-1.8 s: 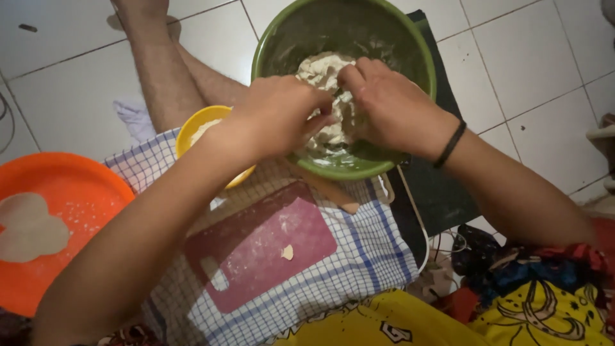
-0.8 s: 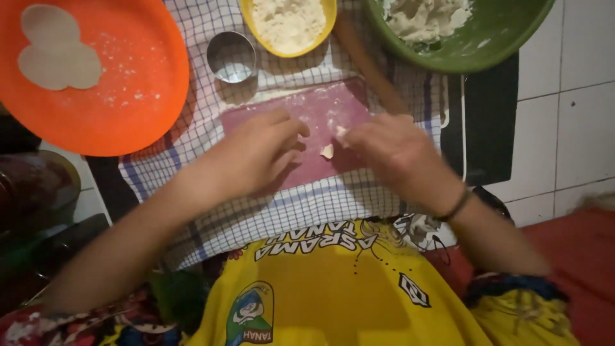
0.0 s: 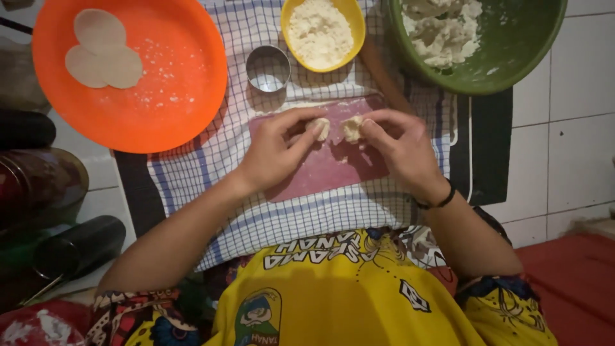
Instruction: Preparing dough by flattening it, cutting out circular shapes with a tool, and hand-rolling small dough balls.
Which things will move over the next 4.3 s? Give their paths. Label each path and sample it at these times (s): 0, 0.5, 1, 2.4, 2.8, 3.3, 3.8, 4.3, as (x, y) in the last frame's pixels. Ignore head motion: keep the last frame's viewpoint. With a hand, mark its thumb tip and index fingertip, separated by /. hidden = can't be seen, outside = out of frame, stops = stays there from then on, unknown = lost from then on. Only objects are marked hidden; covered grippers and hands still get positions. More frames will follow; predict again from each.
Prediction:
small lump of dough: (352, 129) (346, 152) (345, 154) (332, 126) (338, 128) (339, 126) (329, 129) (332, 129)
left hand: (323, 130)/(331, 114) (323, 128)/(331, 113) (325, 134)/(335, 122) (339, 145)/(342, 130) (344, 152)/(343, 132) (332, 147)/(329, 122) (331, 133)/(330, 109) (328, 131)/(330, 116)
right hand: (361, 125)/(358, 120) (351, 161)/(352, 155) (347, 158)/(345, 146) (348, 131)/(339, 119) (333, 141)/(334, 125) (344, 135)/(345, 126) (339, 149)/(332, 138) (366, 137)/(366, 124)

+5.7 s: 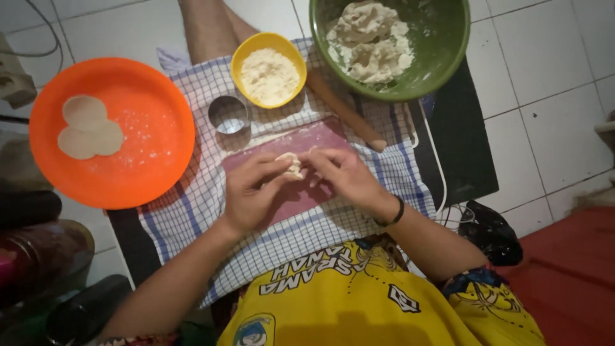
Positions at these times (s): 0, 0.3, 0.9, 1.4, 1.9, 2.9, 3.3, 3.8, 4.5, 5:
small lump of dough: (291, 166) (294, 174) (412, 70) hidden hidden (409, 66) hidden hidden (426, 29) (385, 84)
left hand: (296, 177)/(291, 161) (298, 180)/(297, 165) (296, 178)/(293, 153) (306, 185)/(299, 191) (307, 186)/(301, 191) (307, 186)/(302, 190) (306, 187)/(301, 191) (306, 186)/(301, 189) (305, 187)/(298, 193) (293, 180)/(289, 189)
right hand: (314, 153)/(301, 157) (303, 168)/(299, 160) (411, 67)/(419, 60) (410, 46)/(420, 37) (422, 53)/(422, 47) (406, 73)/(421, 66) (406, 72)/(412, 63) (412, 59)/(410, 65) (440, 23)/(427, 23) (394, 86)/(373, 78)

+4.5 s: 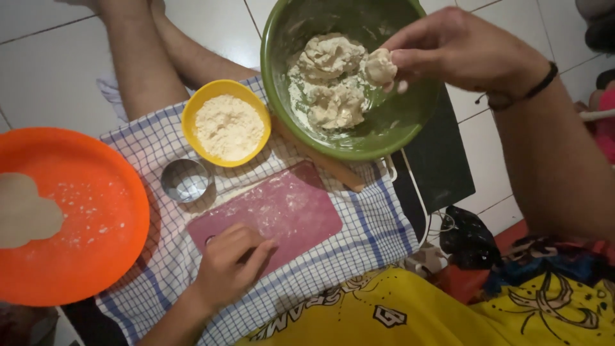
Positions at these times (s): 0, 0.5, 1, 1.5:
small lump of dough: (380, 68) (340, 145) (385, 56) (363, 70)
left hand: (274, 245)/(267, 253) (261, 240)/(257, 249) (252, 233)/(249, 244) (257, 240)/(256, 247)
right hand: (393, 63)/(380, 61) (350, 148)/(327, 138) (392, 55)/(382, 45) (377, 54)/(371, 44)

